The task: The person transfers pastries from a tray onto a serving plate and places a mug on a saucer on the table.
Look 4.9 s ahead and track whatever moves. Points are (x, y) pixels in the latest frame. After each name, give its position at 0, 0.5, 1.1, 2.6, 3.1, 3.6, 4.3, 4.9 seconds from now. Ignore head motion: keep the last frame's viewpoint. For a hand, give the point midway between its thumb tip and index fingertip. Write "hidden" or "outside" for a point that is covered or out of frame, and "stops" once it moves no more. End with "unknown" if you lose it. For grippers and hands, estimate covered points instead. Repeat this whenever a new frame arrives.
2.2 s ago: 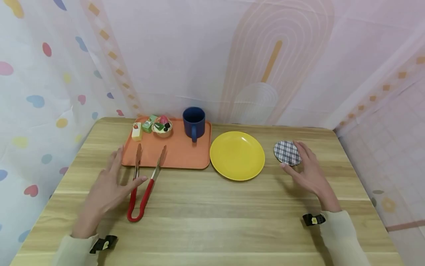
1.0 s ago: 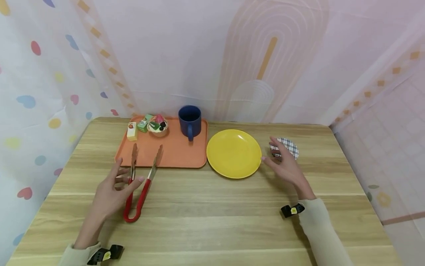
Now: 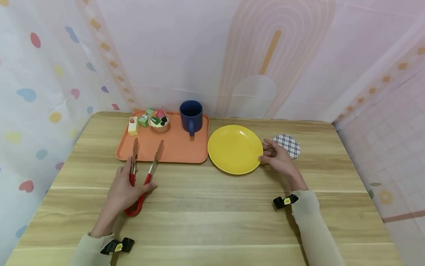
red-handled metal tongs: (141, 175) (141, 175) (135, 173) (122, 155) (123, 154) (124, 151) (122, 151) (119, 151)
left hand: (135, 169) (135, 169) (132, 169) (118, 152) (119, 151) (120, 150) (118, 151) (116, 152)

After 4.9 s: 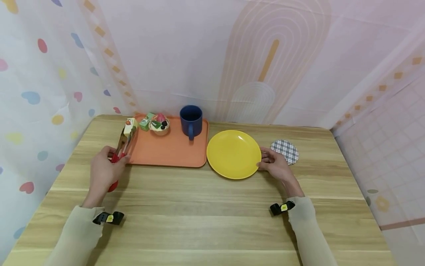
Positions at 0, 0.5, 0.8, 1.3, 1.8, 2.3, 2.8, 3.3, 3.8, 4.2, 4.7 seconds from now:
red-handled metal tongs: (120, 154) (118, 155) (119, 156) (122, 156) (128, 156) (137, 157) (145, 157) (152, 157) (159, 157) (166, 157) (173, 157)
yellow and white cake slice: (130, 126) (130, 126) (130, 125) (136, 124) (145, 123) (155, 124) (165, 126) (173, 127) (181, 128) (187, 128) (196, 130)
left hand: (116, 155) (114, 156) (115, 157) (119, 156) (126, 157) (134, 158) (142, 159) (148, 159) (155, 159) (161, 159) (168, 159)

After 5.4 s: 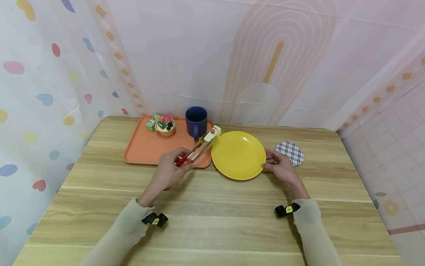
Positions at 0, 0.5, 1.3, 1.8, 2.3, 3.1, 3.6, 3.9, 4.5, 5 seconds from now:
red-handled metal tongs: (188, 157) (195, 158) (201, 158) (205, 156) (207, 156) (208, 158) (206, 157) (205, 157) (197, 152) (186, 145)
yellow and white cake slice: (212, 134) (218, 137) (225, 140) (227, 141) stops
left hand: (183, 159) (190, 160) (198, 160) (200, 159) (202, 159) (203, 161) (200, 159) (199, 158) (192, 153) (181, 146)

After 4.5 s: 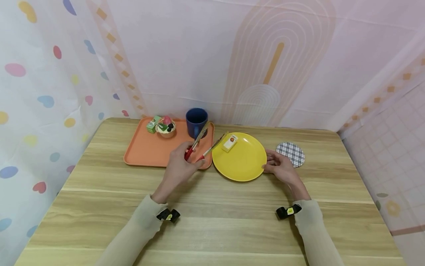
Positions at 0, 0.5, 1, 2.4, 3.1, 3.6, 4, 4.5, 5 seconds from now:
red-handled metal tongs: (197, 153) (187, 146) (175, 141) (156, 137) (145, 137) (138, 138) (133, 140) stops
left hand: (192, 154) (181, 147) (171, 141) (152, 137) (140, 136) (133, 137) (129, 139) (127, 141) (129, 143)

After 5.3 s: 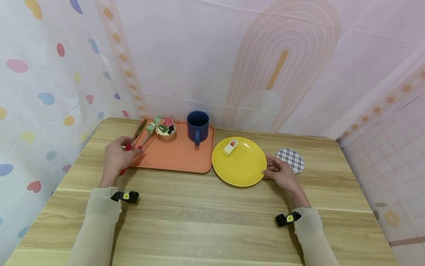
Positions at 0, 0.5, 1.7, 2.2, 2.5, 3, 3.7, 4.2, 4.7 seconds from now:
red-handled metal tongs: (135, 145) (137, 146) (133, 144) (133, 142) (134, 141) (136, 139) (141, 137) (147, 137) (152, 137)
green cake slice: (154, 126) (154, 126) (151, 122) (152, 119) (153, 117) (156, 114) (164, 111) (171, 112) (177, 112)
left hand: (130, 145) (132, 146) (129, 143) (129, 141) (129, 140) (132, 138) (137, 136) (143, 137) (149, 138)

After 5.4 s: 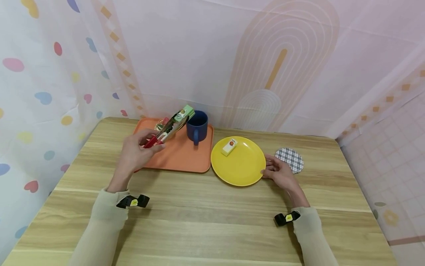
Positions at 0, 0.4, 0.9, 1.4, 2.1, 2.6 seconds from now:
red-handled metal tongs: (158, 140) (163, 141) (170, 144) (178, 147) (187, 151) (196, 151)
green cake slice: (185, 115) (191, 117) (198, 120) (206, 125) (216, 131) (226, 133)
left hand: (153, 141) (159, 142) (166, 144) (173, 148) (182, 152) (191, 154)

